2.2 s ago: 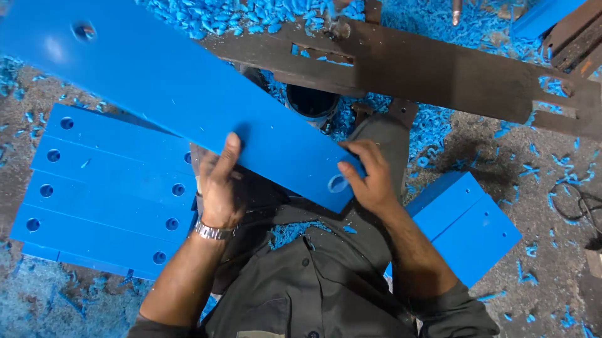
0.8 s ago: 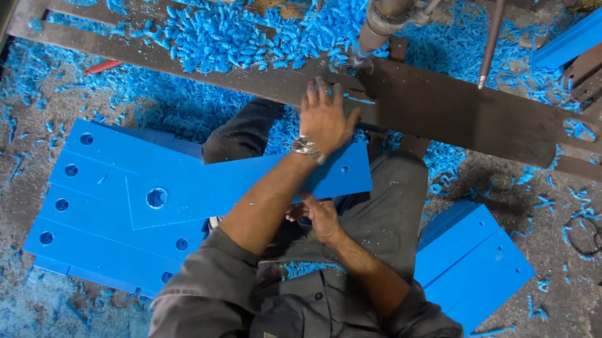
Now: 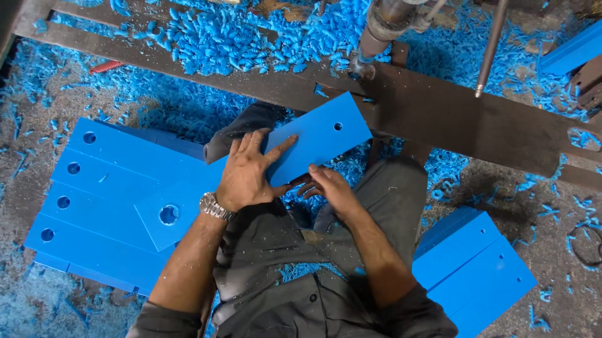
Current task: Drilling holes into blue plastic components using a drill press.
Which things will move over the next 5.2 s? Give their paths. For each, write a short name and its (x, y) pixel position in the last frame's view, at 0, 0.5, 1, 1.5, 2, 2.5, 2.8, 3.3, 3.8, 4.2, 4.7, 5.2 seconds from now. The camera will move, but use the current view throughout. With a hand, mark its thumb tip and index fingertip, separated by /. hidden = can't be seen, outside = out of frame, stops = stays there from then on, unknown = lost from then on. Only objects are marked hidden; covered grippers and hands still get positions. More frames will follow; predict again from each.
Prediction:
blue plastic plate with two holes: (254, 169) (251, 151) (250, 154) (277, 130) (273, 113) (222, 145) (254, 119) (299, 117) (259, 120) (328, 138) (256, 117) (275, 114)
drill press feed lever: (491, 47) (491, 47) (491, 38) (491, 30) (489, 29) (488, 29) (490, 30) (490, 33) (491, 29) stops
left hand: (288, 192)/(294, 136) (285, 175)/(301, 124) (295, 171)/(292, 116) (305, 154)/(310, 103) (302, 135)/(303, 84) (258, 159)/(249, 111) (287, 134)/(278, 83) (325, 142)/(334, 92) (292, 137)/(282, 85) (345, 168)/(367, 120) (288, 135)/(284, 80) (337, 117)/(337, 65)
right hand: (313, 169)/(302, 178) (516, 65)/(551, 29) unknown

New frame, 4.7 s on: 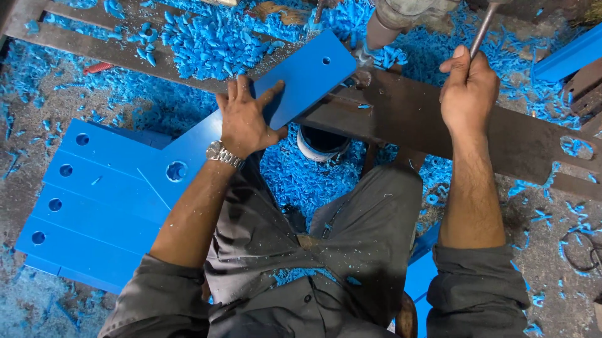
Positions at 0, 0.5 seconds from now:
blue plastic plate with two holes: (252, 117) (271, 116)
left hand: (283, 136)/(281, 83) (332, 121)/(333, 71)

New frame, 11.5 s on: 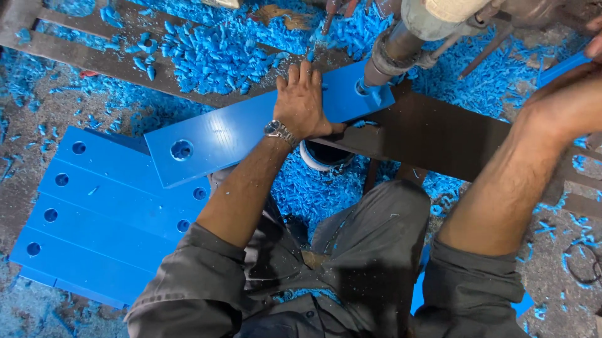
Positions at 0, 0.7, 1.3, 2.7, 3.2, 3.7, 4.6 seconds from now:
blue plastic plate with two holes: (270, 120) (271, 118) (272, 120) (269, 118) (272, 121) (278, 119) (260, 179)
drill press feed lever: (585, 28) (577, 33) hidden (562, 43) (559, 41) (534, 58) (489, 86)
left hand: (339, 128)/(310, 72) (341, 130)/(311, 73) (341, 129)/(312, 73) (341, 130)/(314, 72) (341, 127)/(314, 72) (345, 130)/(319, 74) (330, 178)/(299, 131)
right hand: outside/(591, 52) outside/(585, 65) unknown

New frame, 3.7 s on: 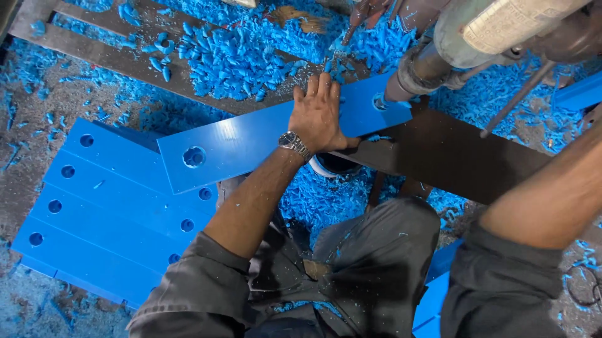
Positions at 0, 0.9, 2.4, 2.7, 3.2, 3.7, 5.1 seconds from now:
blue plastic plate with two holes: (286, 130) (264, 191) (313, 254) stops
drill press feed lever: (553, 87) (506, 113) hidden hidden hidden hidden hidden
left hand: (354, 145)/(330, 86) (336, 193)/(307, 144) (372, 247)/(348, 232) (374, 246)/(349, 231) (375, 247)/(351, 232) stops

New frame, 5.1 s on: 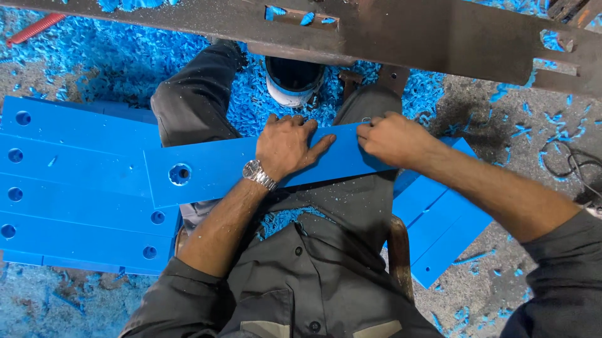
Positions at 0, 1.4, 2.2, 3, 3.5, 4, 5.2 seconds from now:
blue plastic plate with two holes: (275, 162) (279, 159) (108, 222) (30, 223) (11, 224) (10, 221) hidden
left hand: (333, 140)/(310, 134) (333, 151)/(314, 129) (144, 243)/(97, 203) (65, 220)/(15, 200) (43, 223)/outside (42, 217)/outside (399, 180)/(395, 160)
right hand: (376, 145)/(374, 140) (355, 120)/(353, 125) (234, 185)/(221, 144) (115, 238)/(106, 223) (125, 241)/(126, 225) (125, 238)/(123, 223) (406, 204)/(424, 206)

